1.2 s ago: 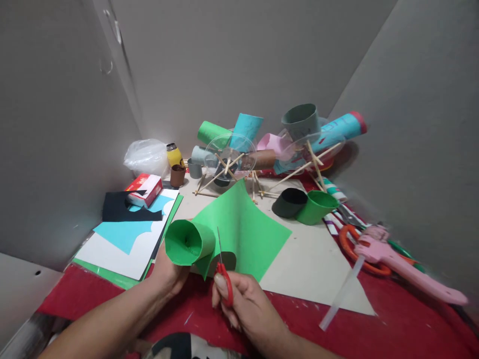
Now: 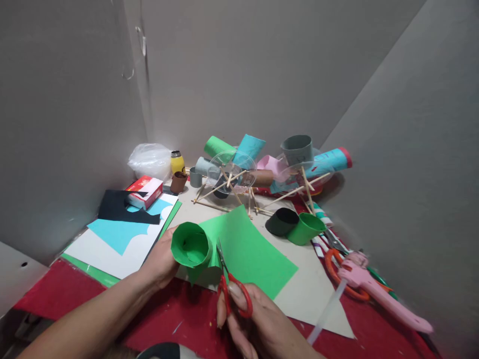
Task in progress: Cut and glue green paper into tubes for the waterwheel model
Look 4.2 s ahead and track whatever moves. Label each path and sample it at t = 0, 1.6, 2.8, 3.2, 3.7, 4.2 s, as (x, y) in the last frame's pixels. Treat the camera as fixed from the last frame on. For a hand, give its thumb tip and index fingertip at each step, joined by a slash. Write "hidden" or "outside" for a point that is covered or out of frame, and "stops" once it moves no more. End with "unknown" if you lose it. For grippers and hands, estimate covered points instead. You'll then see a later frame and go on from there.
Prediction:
small red-handled scissors: (228, 280) (230, 276) (255, 249) (261, 251) (271, 248) (288, 258)
green paper tube with flat base: (192, 247) hidden (186, 242) (185, 260) (181, 250) (181, 250)
large green paper sheet: (249, 252) hidden (239, 280) (239, 280) (239, 280) (234, 270)
right hand: (225, 278)/(215, 325) (229, 277)/(224, 318) (248, 252)/(241, 280) (252, 253)/(243, 276) (260, 251)/(249, 269) (277, 258)/(260, 271)

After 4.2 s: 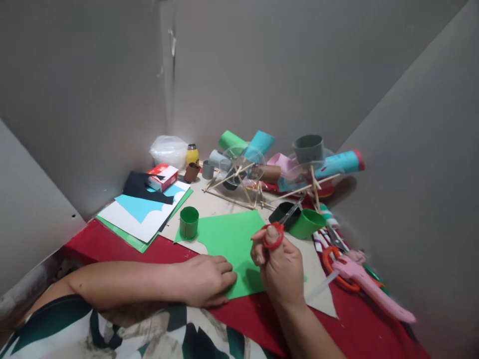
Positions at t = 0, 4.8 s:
large green paper sheet: (234, 247) (123, 160)
small brown mug: (192, 173) (194, 160)
left hand: (227, 306)/(233, 285) (193, 169)/(193, 168)

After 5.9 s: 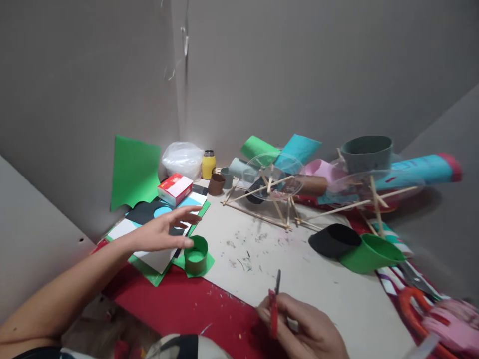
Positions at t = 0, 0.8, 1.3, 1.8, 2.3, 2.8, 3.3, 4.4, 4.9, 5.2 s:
small red-handled scissors: (275, 304) (296, 256) (305, 262) (314, 266) (294, 279) (311, 277) (282, 293) hidden hidden hidden
green paper tube with flat base: (196, 255) (235, 244) (258, 247) (253, 254) (247, 277) (240, 272) (237, 268) (250, 267) (242, 269) (233, 266)
left hand: (194, 243)/(202, 208) (246, 264)/(240, 204) (272, 268)/(263, 207) (254, 244)/(271, 259) (248, 243)/(272, 266) (245, 238)/(262, 261) (242, 236)/(263, 262) (237, 242)/(255, 266) (237, 240)/(255, 264) (236, 235)/(253, 259)
right hand: (262, 305)/(273, 331) (286, 258)/(273, 250) (291, 266)/(271, 251) (297, 269)/(275, 252) (273, 286)/(262, 269) (286, 277)/(282, 282) (272, 305)/(298, 318) unknown

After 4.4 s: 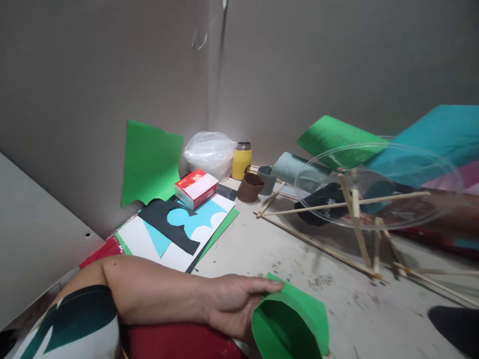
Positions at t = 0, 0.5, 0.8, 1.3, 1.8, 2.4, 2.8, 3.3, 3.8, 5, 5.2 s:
green paper tube with flat base: (290, 324) (276, 326) (262, 317) (259, 318) (266, 334) (325, 344) outside stops
left hand: (271, 279)/(300, 327) (272, 278)/(301, 328) (271, 269)/(299, 316) (274, 276)/(289, 309) (290, 287)/(289, 304) (310, 316)/(294, 297) (302, 295)/(310, 263) outside unknown

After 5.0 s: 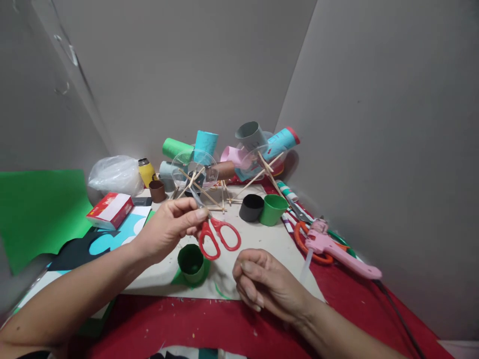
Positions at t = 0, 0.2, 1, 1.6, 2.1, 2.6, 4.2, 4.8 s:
small red-handled scissors: (214, 229) (210, 225) (231, 242) (238, 254) (241, 250) (230, 246) hidden (226, 235)
left hand: (212, 213)/(202, 224) (208, 209)/(200, 221) (236, 235)/(226, 239) (234, 249)/(234, 257) (240, 261)/(241, 263) (234, 257)/(229, 263) unknown
right hand: (239, 262)/(233, 278) (241, 262)/(249, 287) (238, 256)/(239, 251) (243, 259)/(234, 257) (247, 264)/(236, 258) unknown

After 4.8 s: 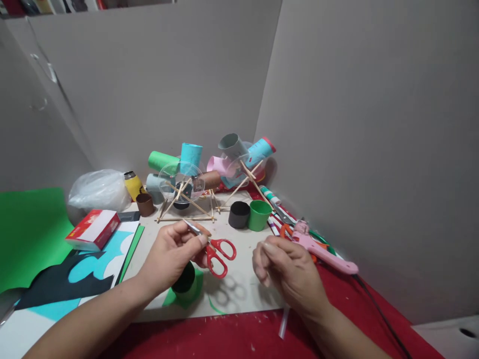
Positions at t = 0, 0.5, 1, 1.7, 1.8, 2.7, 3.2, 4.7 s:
small red-handled scissors: (214, 249) (218, 264) (218, 270) (213, 264) (213, 265) (210, 260) (216, 262) (236, 262)
left hand: (214, 238)/(209, 240) (223, 248)/(216, 252) (232, 257)/(222, 266) (225, 250)/(216, 258) (226, 251)/(217, 260) (219, 245)/(210, 253) (225, 249)/(214, 257) (226, 287)/(233, 292)
right hand: (258, 243)/(258, 263) (261, 249)/(252, 255) (226, 274)/(226, 289) (236, 259)/(234, 271) (234, 264)/(232, 269) (248, 253)/(247, 268) (222, 284)/(221, 276) (232, 272)/(232, 287)

